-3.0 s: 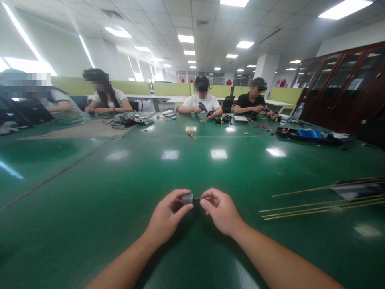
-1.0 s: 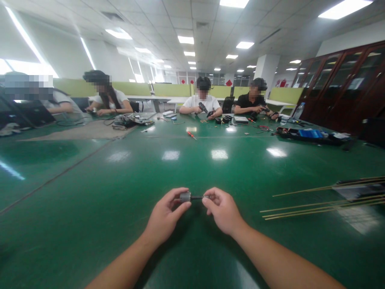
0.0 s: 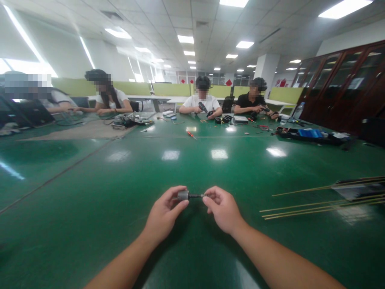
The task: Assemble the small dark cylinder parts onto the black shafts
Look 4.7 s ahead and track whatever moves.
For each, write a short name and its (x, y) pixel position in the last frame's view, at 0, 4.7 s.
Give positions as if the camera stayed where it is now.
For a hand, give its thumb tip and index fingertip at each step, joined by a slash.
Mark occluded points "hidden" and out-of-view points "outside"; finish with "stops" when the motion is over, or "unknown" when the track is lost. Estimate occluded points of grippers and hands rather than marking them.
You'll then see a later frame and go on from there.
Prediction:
right hand: (204, 199)/(205, 199) (199, 203)/(196, 198)

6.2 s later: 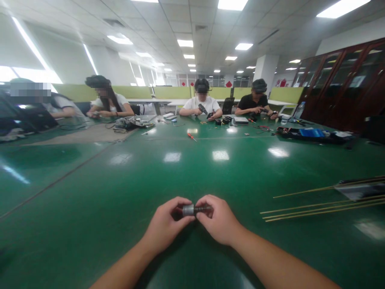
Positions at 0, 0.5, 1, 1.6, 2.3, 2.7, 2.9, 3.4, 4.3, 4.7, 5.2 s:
left hand: (192, 217)/(191, 207) (192, 216)/(191, 207) (192, 216)/(192, 207) (192, 216)/(191, 206) (191, 215)/(190, 205) (191, 214)/(190, 204) (191, 214)/(189, 203) (190, 213)/(189, 202) (190, 212)/(188, 200) (189, 212)/(187, 200) (189, 209)/(187, 197)
right hand: (200, 216)/(196, 211) (198, 215)/(196, 213) (199, 212)/(197, 213) (199, 212)/(197, 213) (198, 211)/(197, 211) (199, 211)/(197, 212) (199, 210)/(198, 211) (199, 210)/(198, 211) (200, 209)/(199, 209) stops

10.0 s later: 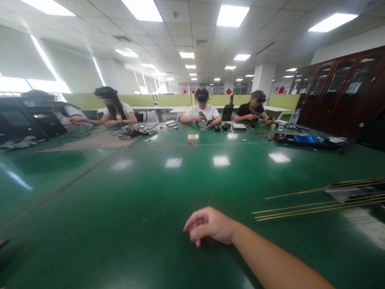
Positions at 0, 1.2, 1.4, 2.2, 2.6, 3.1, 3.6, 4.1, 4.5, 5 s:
black shaft with gray cylinder: hidden hidden (139, 217) (189, 213) (189, 214) stops
right hand: (190, 238)/(186, 232) (187, 246)/(184, 235) (190, 227)/(190, 217) (199, 220)/(194, 208) (197, 220)/(192, 214) (195, 217)/(192, 215) (194, 218)/(193, 217) stops

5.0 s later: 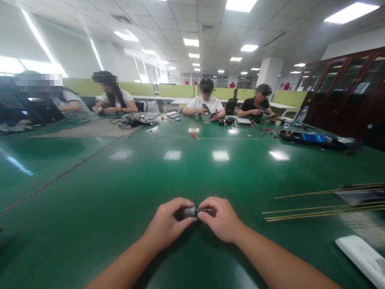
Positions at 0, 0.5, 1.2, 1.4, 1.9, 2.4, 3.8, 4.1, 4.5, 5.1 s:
black shaft with gray cylinder: (193, 212) (193, 213) (184, 227) (184, 231) (186, 233) (185, 234) (184, 233) stops
left hand: (193, 217)/(192, 208) (192, 218)/(191, 209) (182, 233)/(182, 223) (182, 237)/(182, 229) (185, 240)/(184, 234) (185, 240)/(183, 233) (184, 239)/(182, 230) stops
right hand: (200, 215)/(198, 214) (200, 216)/(198, 216) (191, 230)/(189, 230) (192, 234)/(189, 234) (194, 237)/(192, 237) (193, 237)/(192, 238) (193, 237)/(193, 237) (193, 238)/(193, 237) (193, 237)/(193, 237) (195, 235)/(194, 234)

